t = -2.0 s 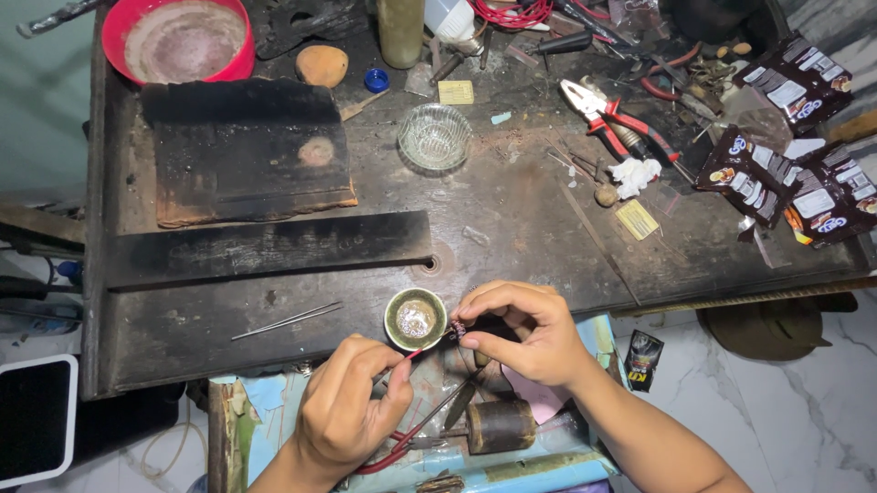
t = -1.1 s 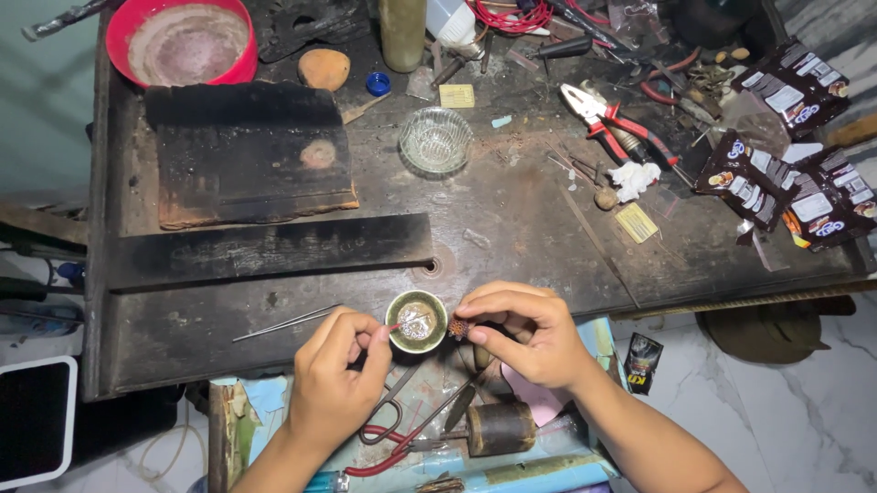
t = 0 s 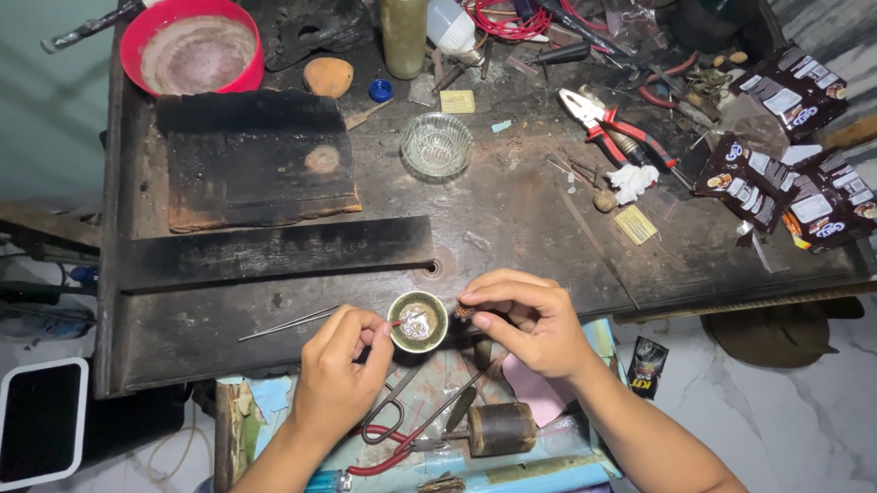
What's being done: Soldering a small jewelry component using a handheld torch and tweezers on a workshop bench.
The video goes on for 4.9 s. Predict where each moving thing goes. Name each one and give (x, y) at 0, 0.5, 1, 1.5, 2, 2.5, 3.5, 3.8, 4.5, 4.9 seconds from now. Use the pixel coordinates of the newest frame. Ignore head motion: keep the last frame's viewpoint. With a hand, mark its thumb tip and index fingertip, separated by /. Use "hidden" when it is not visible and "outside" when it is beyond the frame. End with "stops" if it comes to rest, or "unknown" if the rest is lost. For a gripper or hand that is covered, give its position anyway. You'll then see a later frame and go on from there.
small copper-colored jewelry piece: (463, 312) (462, 313) (461, 314) (456, 318) (451, 335) (450, 336) (451, 336) (453, 335) (470, 287) (468, 293)
thin red-handled applicator stick: (401, 322) (405, 327) (406, 331) (399, 338) (417, 357) (420, 356) (422, 358) (424, 358) (402, 328) (406, 333)
left hand: (384, 328)/(382, 341) (387, 332)/(384, 342) (389, 336)/(385, 346) (382, 339)/(379, 355) (391, 369)/(386, 376) (400, 369)/(390, 373) (405, 372)/(395, 375) (407, 374)/(397, 375) (384, 336)/(379, 347) (384, 338)/(381, 351)
right hand: (475, 315)/(465, 302) (473, 316)/(465, 302) (472, 318)/(463, 306) (467, 323)/(459, 315) (459, 341)/(453, 324) (458, 344)/(454, 325) (459, 343)/(453, 324) (459, 343)/(453, 324) (477, 298)/(476, 284) (472, 304)/(472, 289)

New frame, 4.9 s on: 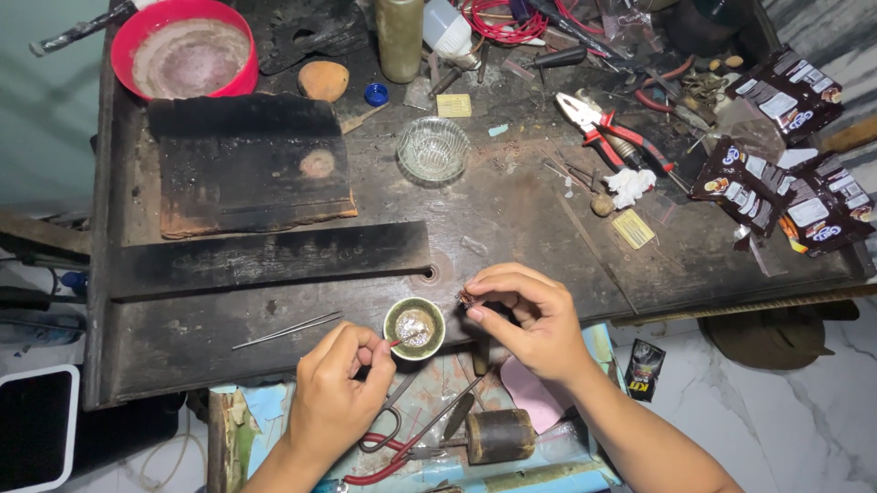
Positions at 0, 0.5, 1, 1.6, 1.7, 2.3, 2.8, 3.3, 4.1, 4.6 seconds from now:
small copper-colored jewelry piece: (466, 300) (456, 323) (455, 327) stops
thin red-handled applicator stick: (403, 341) (415, 351) (418, 353) (418, 354) (418, 355) stops
left hand: (381, 347)/(378, 359) (400, 367)/(393, 367) (405, 367)/(398, 366) (405, 367)/(398, 366) (406, 368)/(398, 367) (405, 370)/(398, 370) (404, 371)/(397, 370) (404, 370)/(396, 372) (403, 369)/(395, 374) (397, 369)/(391, 373)
right hand: (471, 312)/(470, 296) (462, 332)/(466, 312) (457, 342)/(459, 324) stops

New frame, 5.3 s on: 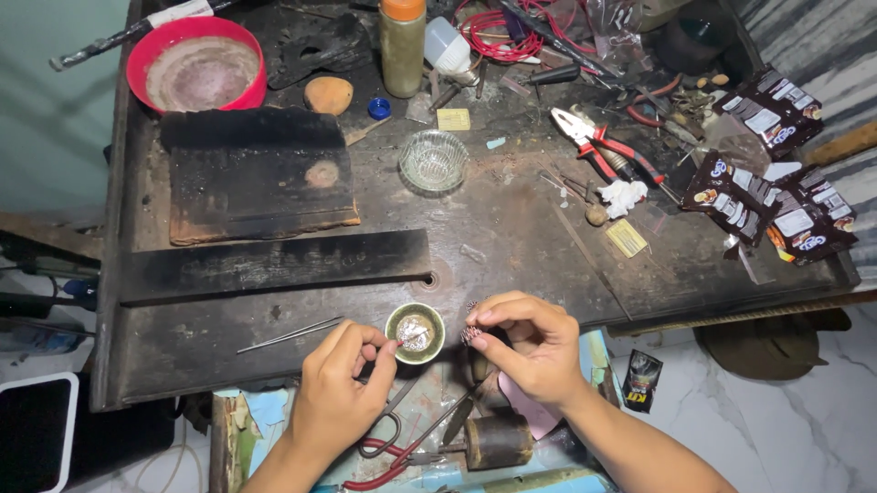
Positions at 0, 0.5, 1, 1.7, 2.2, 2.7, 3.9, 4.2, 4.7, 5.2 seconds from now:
small copper-colored jewelry piece: (470, 334) (474, 353) (477, 356) (486, 350) (479, 322) (466, 308) (455, 305) (438, 318) (420, 342) (418, 345)
left hand: (390, 348)/(385, 355) (388, 358)/(384, 353) (383, 358)/(385, 358) (387, 355)/(381, 354) (388, 351)/(378, 354) (388, 351)/(378, 354) (414, 344)/(409, 324) (422, 331)/(424, 314) (405, 345)/(407, 340) (409, 347)/(412, 342)
right hand: (471, 339)/(481, 327) (471, 352)/(483, 347) (475, 356)/(488, 349) (482, 349)/(497, 344) (472, 318)/(494, 311) (462, 307)/(483, 298) (464, 313)/(468, 303) (451, 324)/(452, 312) (432, 346)/(433, 336) (430, 354)/(431, 342)

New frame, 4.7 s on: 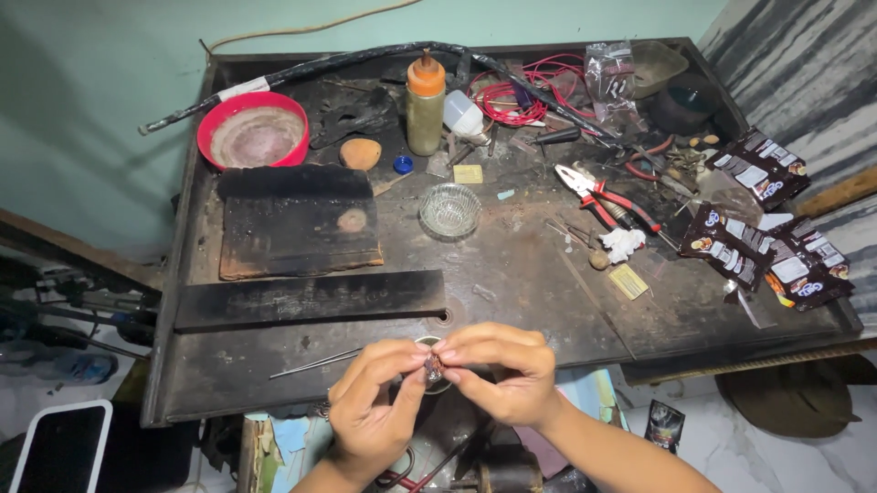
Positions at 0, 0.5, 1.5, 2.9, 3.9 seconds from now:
small copper-colored jewelry piece: (434, 364) (433, 367) (459, 332) (463, 341) (467, 337)
left hand: (421, 367)/(423, 362) (424, 370)/(427, 365) (446, 451)/(462, 442) (471, 429)/(473, 413) (456, 424)/(476, 397)
right hand: (445, 369)/(445, 359) (442, 376)/(444, 365) (465, 334)/(471, 327) (467, 344)/(475, 341) (469, 339)/(478, 336)

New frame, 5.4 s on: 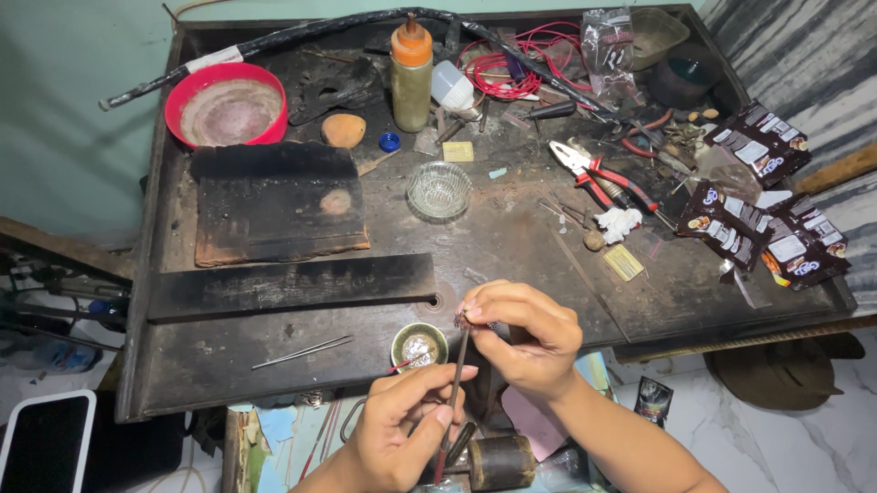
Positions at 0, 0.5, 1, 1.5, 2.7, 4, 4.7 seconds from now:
small copper-colored jewelry piece: (463, 319) (466, 315) (471, 312) (475, 312) (468, 335) (418, 319) (365, 284)
slim metal file with red handle: (454, 393) (486, 416) (470, 448) (490, 407) hidden hidden hidden
left hand: (451, 408)/(472, 371) (479, 457)/(477, 438) (445, 468)/(457, 458) (493, 438)/(506, 417) (460, 477)/(454, 474) (416, 345)/(409, 317) (374, 290)/(360, 283)
right hand: (474, 321)/(474, 319) (470, 319)/(494, 304) (473, 311)/(486, 311) (473, 311)/(493, 312) (467, 332)/(489, 326) (428, 326)/(429, 313) (465, 284)/(468, 277)

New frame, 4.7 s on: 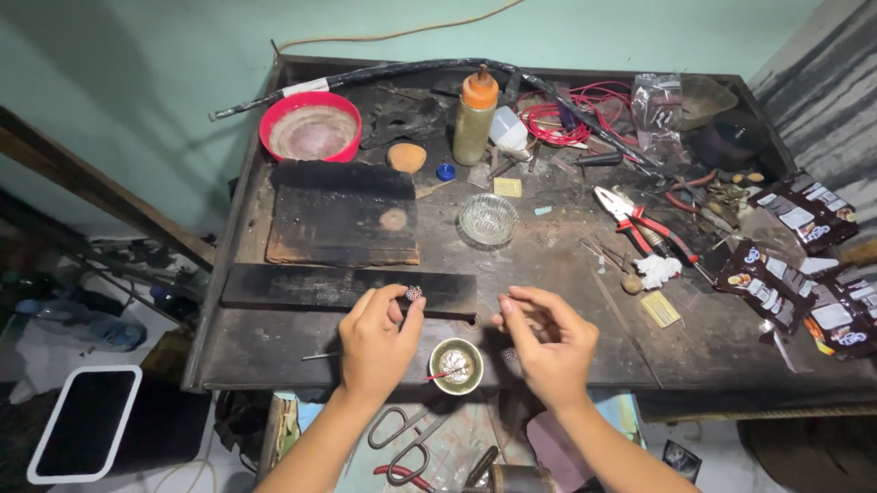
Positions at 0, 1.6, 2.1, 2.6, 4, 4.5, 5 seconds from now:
handheld metal soldering torch: hidden hidden hidden (133, 275) (28, 440) (205, 432) (352, 407)
blue-lined wooden tool drawer: (456, 449) (456, 449) (456, 449) (456, 429) (470, 438) stops
left hand: (419, 300)/(407, 292) (417, 299)/(405, 284) (245, 310)/(239, 305) (159, 283)/(159, 279) (94, 457)/(109, 444) (265, 474)/(278, 461) (334, 433)/(343, 420)
right hand: (506, 304)/(510, 298) outside unknown

